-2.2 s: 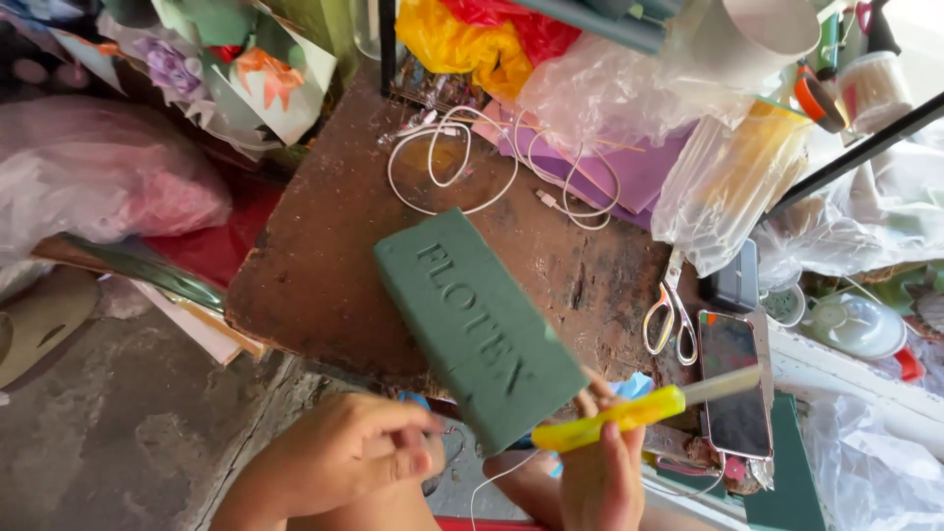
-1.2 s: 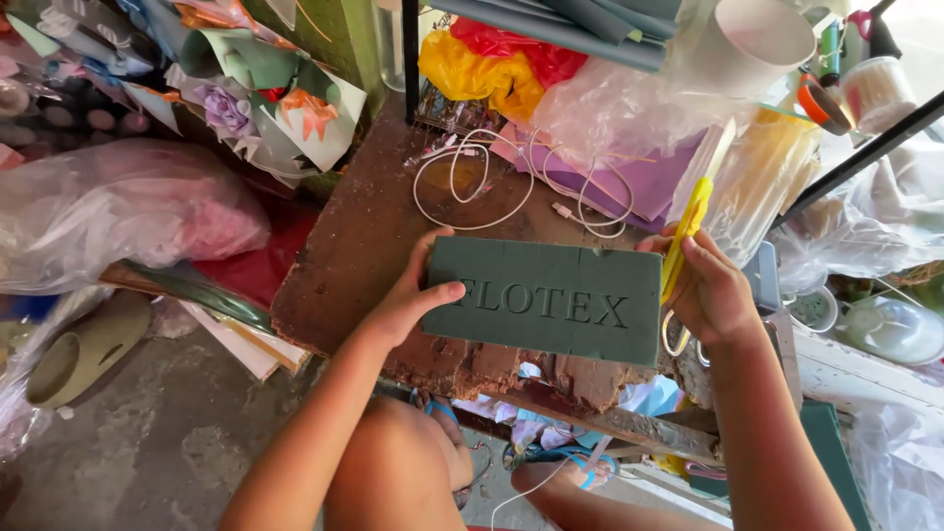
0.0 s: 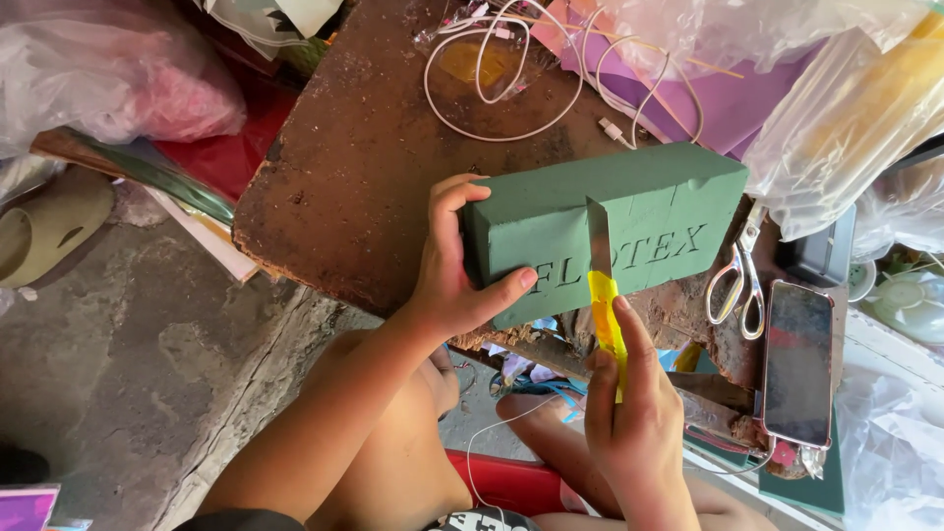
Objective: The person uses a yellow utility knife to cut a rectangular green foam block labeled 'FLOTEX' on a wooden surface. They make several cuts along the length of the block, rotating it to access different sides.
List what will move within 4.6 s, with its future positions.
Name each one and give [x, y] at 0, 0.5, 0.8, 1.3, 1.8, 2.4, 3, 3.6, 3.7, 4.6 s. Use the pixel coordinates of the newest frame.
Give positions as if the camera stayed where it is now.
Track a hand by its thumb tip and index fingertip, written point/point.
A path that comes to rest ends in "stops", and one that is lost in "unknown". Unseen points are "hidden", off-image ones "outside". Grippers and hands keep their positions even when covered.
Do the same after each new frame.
yellow utility knife: [605, 298] [603, 292] [603, 294] [610, 299] [602, 295] [601, 301] [595, 317] [590, 333] [588, 337] [575, 415]
right hand: [614, 363]/[622, 310] [613, 359]/[621, 305] [613, 361]/[621, 308] [616, 363]/[629, 315] [613, 360]/[621, 310] [613, 363]/[617, 314] [602, 372]/[611, 328] [596, 390]/[604, 346] [594, 392]/[604, 349] [586, 459]/[591, 415]

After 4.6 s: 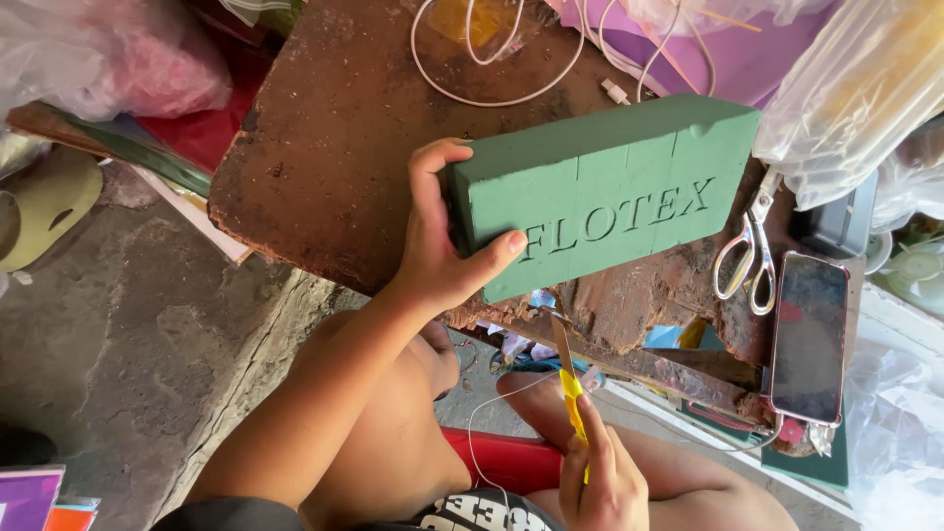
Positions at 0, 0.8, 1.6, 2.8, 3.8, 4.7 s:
green FLOTEX foam block: [602, 196] [621, 215] [617, 210] [617, 211] [613, 203] [620, 219]
yellow utility knife: [572, 395] [700, 278] [697, 258] [672, 291] [647, 344] [728, 380]
left hand: [514, 236]/[464, 157] [522, 254]/[485, 164] [522, 251]/[485, 163] [522, 249]/[482, 162] [520, 244]/[479, 158] [502, 286]/[464, 225]
right hand: [584, 440]/[588, 395] [699, 343]/[720, 294] [698, 327]/[715, 276] [672, 349]/[686, 304] [655, 398]/[660, 349] [714, 424]/[735, 394]

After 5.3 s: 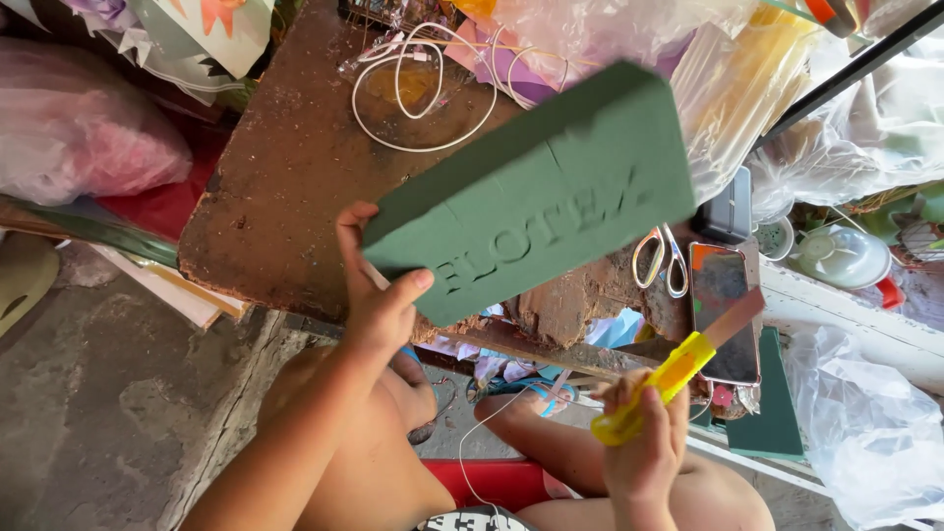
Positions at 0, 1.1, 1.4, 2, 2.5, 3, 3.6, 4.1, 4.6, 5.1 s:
green FLOTEX foam block: [534, 195] [544, 273] [544, 300] [529, 229] [519, 205] [497, 180] stops
yellow utility knife: [683, 364] [695, 279] [722, 381] [736, 218] [547, 311] [539, 286] [532, 276] stops
left hand: [428, 276]/[378, 220] [464, 239]/[480, 154] [459, 319]/[471, 202] [470, 290]/[424, 179] [471, 268]/[415, 183] stops
right hand: [646, 390]/[641, 391] [666, 306]/[660, 295] [670, 381]/[680, 364] [699, 238]/[699, 232] [552, 358]/[555, 330] [554, 331]/[555, 290] [550, 318]/[549, 278] stops

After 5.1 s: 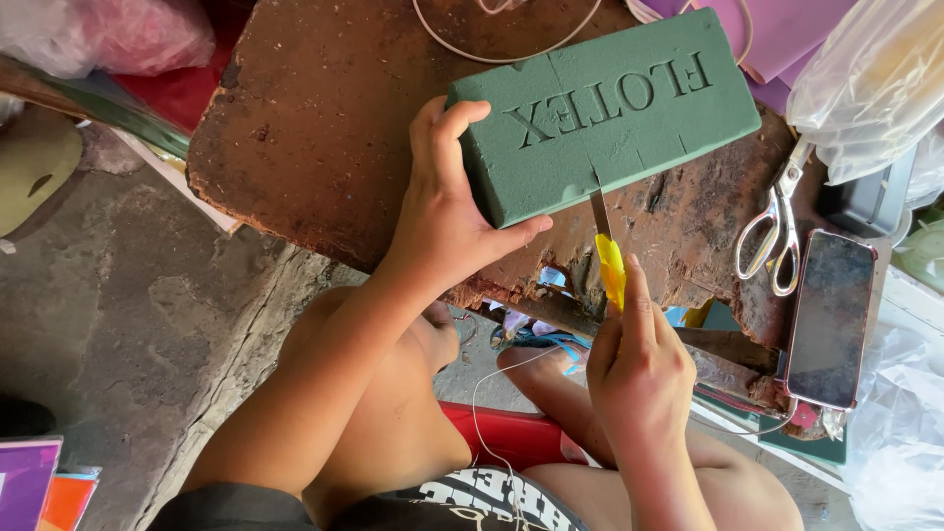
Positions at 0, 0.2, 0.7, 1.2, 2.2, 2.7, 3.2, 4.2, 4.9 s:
yellow utility knife: [609, 257] [606, 257] [597, 260] [590, 271] [601, 116] [595, 108] [593, 111] [628, 214] [616, 227]
right hand: [623, 310]/[636, 264] [620, 311]/[632, 265] [615, 315]/[619, 266] [615, 326]/[616, 273] [649, 171]/[626, 106] [644, 156]/[619, 97] [641, 158]/[614, 104] [671, 268]/[653, 212] [647, 283]/[638, 236]

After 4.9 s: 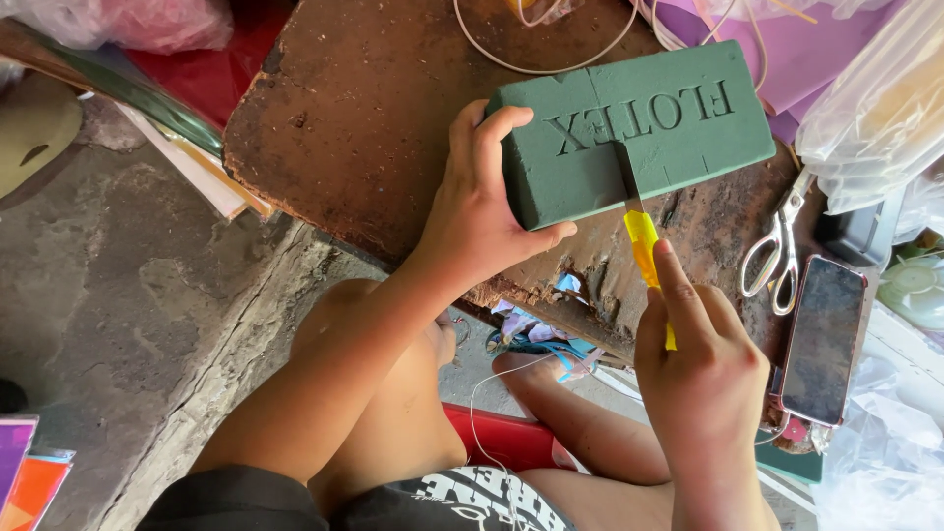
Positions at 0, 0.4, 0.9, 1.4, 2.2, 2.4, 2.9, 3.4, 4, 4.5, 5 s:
green FLOTEX foam block: [631, 133] [632, 132] [633, 132] [630, 133] [662, 126] [657, 128] [654, 157] [684, 184] [697, 137] [693, 128] [687, 117]
yellow utility knife: [643, 237] [638, 237] [636, 237] [599, 250] [603, 247] [618, 261] [770, 329] [846, 343] [871, 358] [864, 359] [849, 358]
left hand: [567, 230]/[524, 117] [569, 229]/[524, 117] [567, 229]/[525, 117] [567, 228]/[523, 119] [571, 223]/[510, 101] [570, 223]/[498, 96] [551, 244]/[505, 118] [570, 270]/[523, 170] [567, 248]/[489, 193] [560, 235]/[480, 198] [554, 231]/[481, 195]
right hand: [668, 293]/[665, 247] [661, 294]/[662, 249] [655, 292]/[659, 249] [626, 298]/[615, 258] [629, 301]/[623, 257] [644, 316]/[641, 268] [776, 381]/[800, 336] [835, 394]/[886, 362] [853, 397]/[901, 384] [849, 398]/[893, 379] [837, 397]/[880, 379]

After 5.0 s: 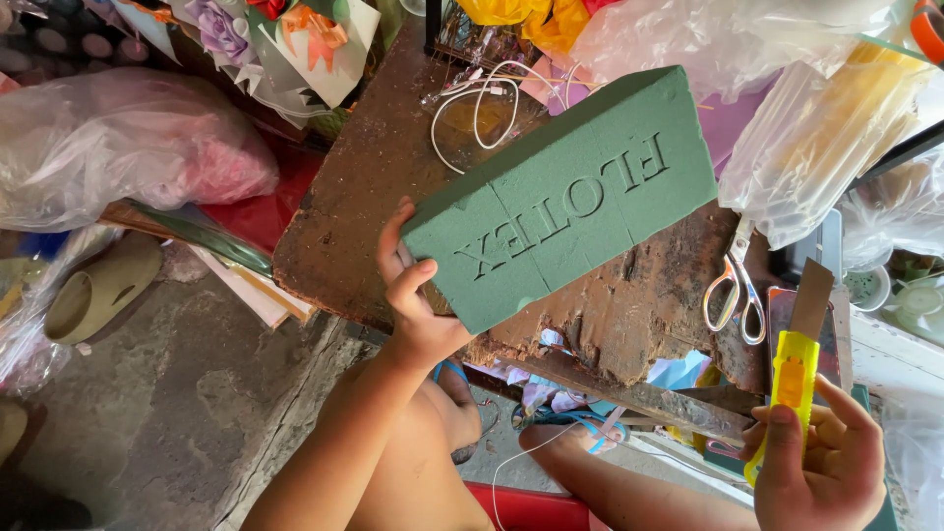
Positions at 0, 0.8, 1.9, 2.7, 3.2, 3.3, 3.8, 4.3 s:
green FLOTEX foam block: [565, 201] [564, 198] [579, 212] [649, 286] [601, 379] [599, 365] [589, 352] [594, 357]
yellow utility knife: [794, 369] [751, 359] [641, 283] [638, 275] stops
left hand: [502, 290]/[432, 269] [506, 289]/[433, 266] [521, 304]/[431, 279] [537, 419]/[509, 325] [490, 364]/[502, 285] [486, 355]/[492, 276] [472, 353]/[475, 274] [477, 360]/[480, 279]
right hand: [783, 403]/[817, 381] [737, 398]/[770, 364] [639, 328]/[668, 289] [701, 413]/[664, 330] [720, 362]/[694, 300] [738, 358]/[717, 292] [697, 376]/[705, 301] [701, 379]/[705, 306]

